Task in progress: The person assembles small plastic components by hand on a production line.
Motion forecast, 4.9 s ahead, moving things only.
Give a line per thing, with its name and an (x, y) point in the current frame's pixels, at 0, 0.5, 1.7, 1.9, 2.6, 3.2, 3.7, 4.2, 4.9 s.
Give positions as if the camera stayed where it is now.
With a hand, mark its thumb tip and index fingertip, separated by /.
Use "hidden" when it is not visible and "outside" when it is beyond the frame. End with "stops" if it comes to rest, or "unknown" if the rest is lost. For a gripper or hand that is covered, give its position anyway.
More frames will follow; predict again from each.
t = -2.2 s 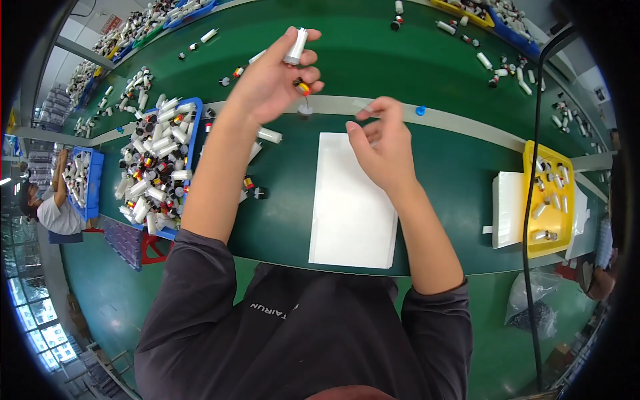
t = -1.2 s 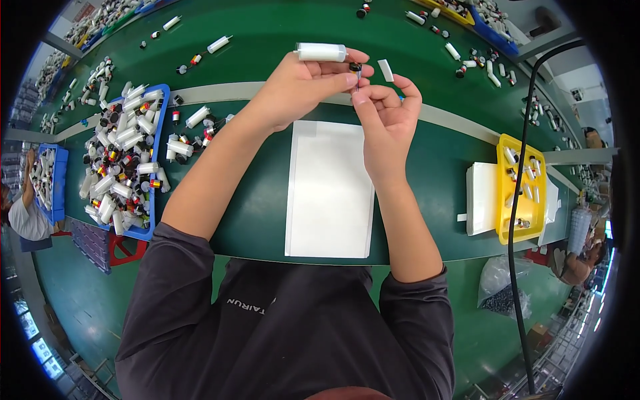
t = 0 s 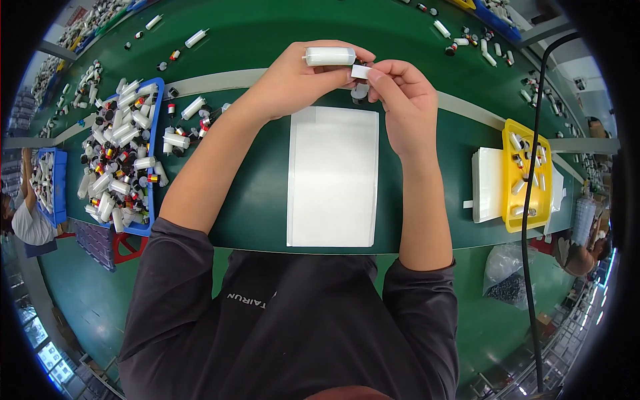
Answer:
white cylinder assembly with wired cap: (337, 60) (337, 66) (181, 26) stops
white cylinder assembly with wired cap: hidden hidden hidden hidden outside outside outside (382, 52) (360, 51)
white label sheet: (333, 177) (333, 177) (337, 167) (339, 172) (341, 178) (348, 183) stops
small white sticker: hidden hidden hidden hidden hidden hidden hidden (407, 66) (382, 80)
left hand: (352, 73)/(366, 59) (355, 74)/(365, 60) (328, 119)/(322, 104) (330, 121)/(318, 118) (317, 122)/(323, 88) outside outside (363, 67)/(380, 66) (356, 81)/(366, 65)
right hand: (375, 72)/(373, 68) (372, 72)/(370, 66) (364, 121)/(365, 100) (366, 117)/(368, 112) (346, 116)/(347, 95) (342, 131)/(343, 123) (354, 112)/(372, 92) (366, 99)/(402, 71) (385, 96)/(399, 84)

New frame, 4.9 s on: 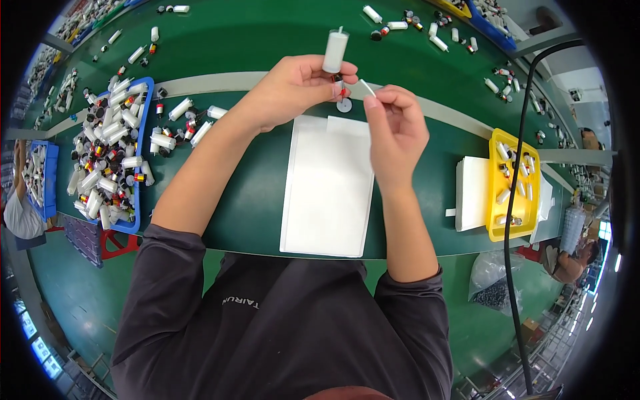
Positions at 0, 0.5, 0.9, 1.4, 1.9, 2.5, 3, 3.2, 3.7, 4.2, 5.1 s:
white cylinder assembly with wired cap: (337, 61) (353, 74) (363, 87) (363, 106) (255, 38) (234, 33) stops
white cylinder assembly with wired cap: hidden hidden hidden (362, 14) (362, 14) (341, 35) (364, 55) (375, 59) (364, 76) (354, 66) (336, 83)
small white sticker: (367, 88) (352, 100) (358, 102) (361, 106) hidden hidden hidden hidden hidden hidden hidden
small white sticker: hidden hidden hidden hidden hidden (342, 129) (383, 81) (396, 85) (392, 78) (400, 79) (363, 96)
left hand: (341, 88)/(353, 72) (349, 102)/(364, 84) (351, 103)/(369, 85) (357, 107)/(373, 83) (256, 21)/(263, 1) (327, 39)/(335, 43) (344, 70)/(377, 61) (360, 84)/(382, 71) (358, 96)/(386, 74) (361, 100)/(371, 68) (354, 93)/(367, 79)
right hand: (369, 104)/(383, 92) (364, 101)/(364, 97) (363, 100)/(368, 95) (371, 94)/(365, 88) (337, 135)/(335, 123) (339, 138)/(350, 124) (343, 107)/(389, 92) (358, 106)/(398, 92) (347, 107)/(393, 82) (355, 109)/(399, 88) (376, 97)/(375, 90)

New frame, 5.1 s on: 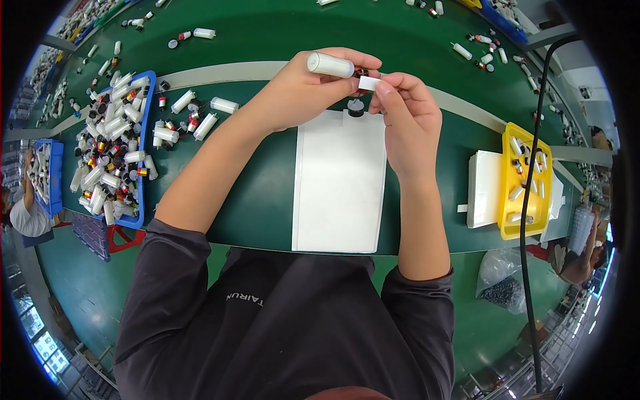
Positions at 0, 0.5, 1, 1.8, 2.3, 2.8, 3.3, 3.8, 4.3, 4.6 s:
white cylinder assembly with wired cap: (338, 69) (343, 84) (352, 89) (160, 50) stops
white cylinder assembly with wired cap: hidden hidden hidden outside outside (348, 62) (357, 64) (356, 63) (362, 73) (364, 73)
small white sticker: hidden hidden hidden hidden (354, 125) (396, 72) (410, 73) (393, 89) (378, 99) (378, 99)
left hand: (360, 81)/(373, 67) (358, 92)/(373, 71) (363, 94)/(377, 67) (350, 1)/outside outside (318, 28)/(358, 38) (373, 91)/(382, 64) (365, 91)/(381, 66) (374, 101)/(387, 76) (374, 99)/(388, 74)
right hand: (383, 85)/(381, 78) (376, 85)/(375, 78) (383, 81)/(381, 74) (347, 134)/(350, 125) (355, 131)/(356, 120) (344, 116)/(391, 80) (367, 105)/(405, 79) (406, 98)/(405, 88) (395, 96)/(386, 93) (390, 96)/(384, 91)

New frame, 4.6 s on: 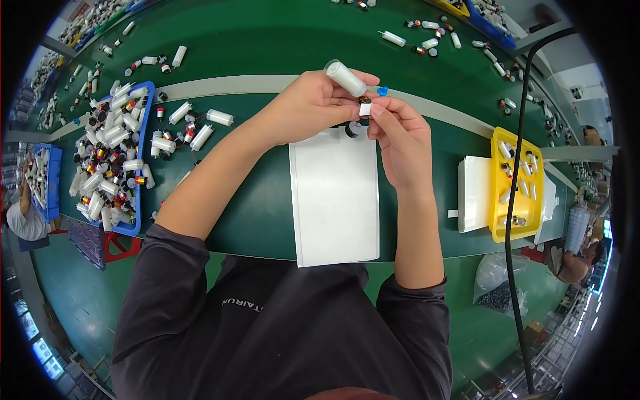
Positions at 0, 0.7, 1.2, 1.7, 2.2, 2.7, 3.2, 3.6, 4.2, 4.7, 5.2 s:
white cylinder assembly with wired cap: (351, 85) (345, 94) (321, 48) (219, 40) stops
white cylinder assembly with wired cap: (399, 42) (399, 42) (399, 42) (399, 42) (350, 25) (321, 99) (328, 79) (363, 77) (356, 78) (381, 101) (386, 124)
small white sticker: hidden hidden hidden hidden hidden (349, 133) (378, 79) (397, 81) (367, 113) (358, 114) (363, 120)
left hand: (362, 110)/(375, 86) (363, 109)/(375, 90) (294, 39)/(299, 21) (342, 25)/(340, 9) (347, 4)/(354, 14) (319, 70)/(334, 83) (312, 52)/(343, 58) (358, 111)/(368, 86) (352, 110)/(364, 91) (359, 119)/(374, 97) (358, 122)/(377, 99)
right hand: (377, 106)/(371, 101) (378, 107)/(379, 94) (363, 126)/(359, 110) (346, 145)/(346, 136) (349, 148)/(355, 138) (355, 136)/(355, 130) (330, 128)/(371, 89) (349, 121)/(391, 89) (376, 115)/(374, 108) (368, 110)/(367, 108) (373, 112)/(368, 99)

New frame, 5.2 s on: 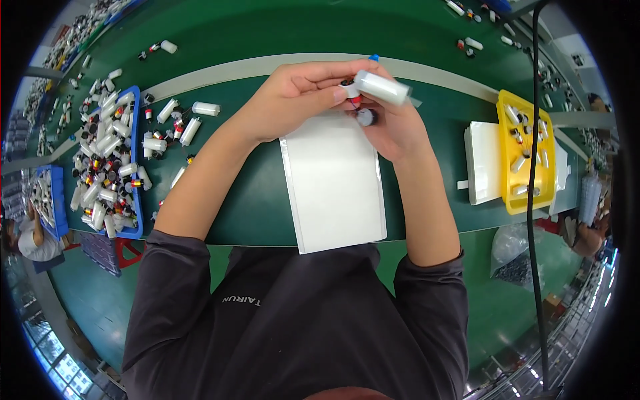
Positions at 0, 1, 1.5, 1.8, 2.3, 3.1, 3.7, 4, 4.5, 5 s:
white cylinder assembly with wired cap: (374, 90) (171, 41) stops
white cylinder assembly with wired cap: hidden outside (304, 67) (315, 87) (290, 52) (304, 38) (333, 65) (334, 74) (315, 109) (232, 17)
small white sticker: hidden hidden (350, 112) (357, 101) (354, 42) (368, 53) (338, 87) (340, 86) (345, 99) hidden
left hand: (346, 93)/(365, 66) outside (301, 38)/(327, 50) (322, 62)/(333, 76) (281, 35)/(317, 34) (335, 77)/(345, 56) (339, 91)/(356, 70) (337, 100)/(354, 76) (335, 102)/(359, 75) (225, 7)/outside
right hand: (362, 80)/(356, 69) (348, 125)/(353, 115) (354, 115)/(358, 106) (356, 104)/(358, 99) (320, 110)/(348, 53) (356, 87)/(375, 60) (350, 86)/(349, 78) (349, 84)/(349, 76) (357, 89)/(350, 70) (360, 113)/(351, 98)

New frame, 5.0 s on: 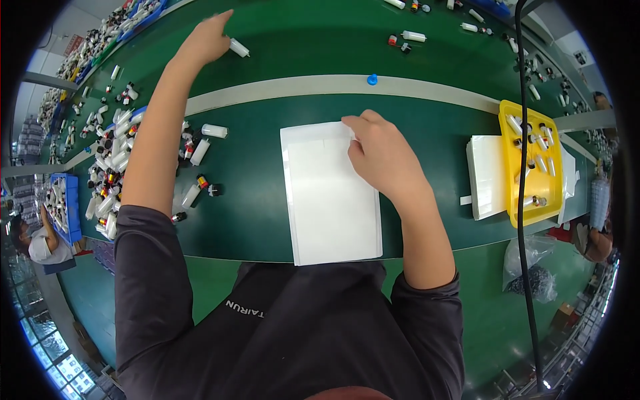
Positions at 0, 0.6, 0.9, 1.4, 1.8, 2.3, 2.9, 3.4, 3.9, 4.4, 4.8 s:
white cylinder assembly with wired cap: (236, 46) (224, 55) stops
white cylinder assembly with wired cap: (408, 38) (402, 31) (405, 21) (319, 78) (324, 69) (310, 73) (325, 84) (314, 93) (361, 130) (317, 123) (322, 116)
small white sticker: hidden hidden (387, 83) (377, 75) (386, 71) (360, 95) (357, 100) (365, 97) (388, 100) (355, 103) (356, 98)
left hand: (232, 32)/(238, 12) (407, 46)/(390, 33) (396, 29)/(396, 35) (318, 61)/(367, 76) (348, 92)/(369, 79) (348, 90)/(364, 75) (353, 102)/(373, 86) (351, 98)/(371, 82) (357, 117)/(370, 77) (359, 116)/(370, 91) (347, 99)/(359, 80)
right hand: (361, 136)/(353, 122) (360, 146)/(362, 134) (364, 111)/(391, 94) (341, 112)/(380, 82) (354, 107)/(388, 77) (376, 97)/(373, 89) (367, 100)/(367, 98) (362, 99)/(373, 92) (358, 107)/(387, 89) (363, 104)/(368, 92) (387, 88)/(384, 80)

